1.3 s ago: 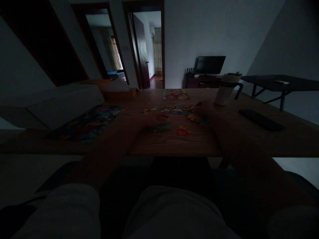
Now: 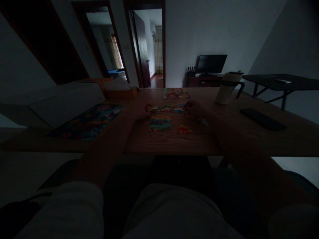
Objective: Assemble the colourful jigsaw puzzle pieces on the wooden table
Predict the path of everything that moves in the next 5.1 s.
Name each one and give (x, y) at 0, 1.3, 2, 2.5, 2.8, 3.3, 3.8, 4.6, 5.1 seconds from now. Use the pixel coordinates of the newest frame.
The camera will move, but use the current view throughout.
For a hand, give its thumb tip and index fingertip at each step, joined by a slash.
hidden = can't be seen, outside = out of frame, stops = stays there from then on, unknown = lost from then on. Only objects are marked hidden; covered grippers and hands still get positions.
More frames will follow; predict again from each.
orange jigsaw piece: (149, 109) (164, 118) (161, 118) (159, 119) hidden hidden hidden hidden hidden
yellow patterned jigsaw piece: (186, 108) (176, 111) (177, 114) (173, 116) (169, 119) (175, 118) (175, 117) (169, 119) (169, 120)
left hand: (150, 116)/(151, 107) (165, 134)/(168, 123) (164, 131)/(163, 123) (159, 133)/(160, 124) (160, 131)/(163, 122) (167, 127)/(172, 122) (165, 127)/(170, 121) stops
right hand: (186, 110)/(184, 109) (176, 114)/(175, 114) (177, 116)/(175, 116) (173, 119)/(171, 119) (168, 124)/(168, 122) (177, 124)/(174, 119) (178, 120)/(175, 120) (169, 123)/(168, 119) (168, 125)/(167, 122)

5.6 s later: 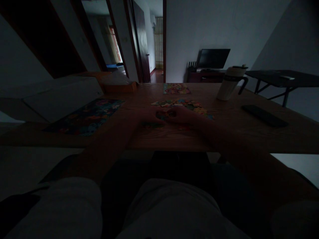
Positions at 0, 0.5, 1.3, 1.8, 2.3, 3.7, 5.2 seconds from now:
orange multicoloured jigsaw piece: hidden hidden (186, 108) (183, 110) (185, 108) (171, 114) (170, 115)
left hand: (165, 124)/(172, 113) (164, 124)/(171, 115) (165, 125)/(169, 121) (166, 127)/(169, 121) (166, 127)/(168, 121) (166, 128)/(172, 118) unknown
right hand: (167, 121)/(164, 116) (164, 118)/(164, 115) (183, 117)/(182, 113) (184, 115)/(181, 112) (182, 116)/(183, 110) (172, 117)/(168, 115) (170, 116)/(168, 117)

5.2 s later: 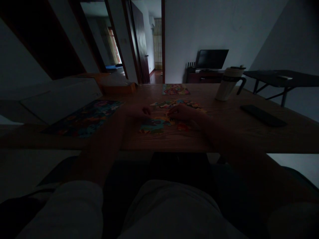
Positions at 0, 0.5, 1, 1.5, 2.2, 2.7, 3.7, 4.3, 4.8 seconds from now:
dark multicoloured jigsaw piece: hidden hidden hidden (187, 105) (185, 98) (165, 105) (150, 109) stops
right hand: (169, 117)/(167, 118) (169, 117)/(167, 117) (195, 97)/(194, 95) (185, 106)/(187, 102) (183, 103)/(185, 95) (167, 113)/(165, 104) (175, 110)/(170, 100) (175, 110)/(171, 101) (188, 101)/(188, 97)

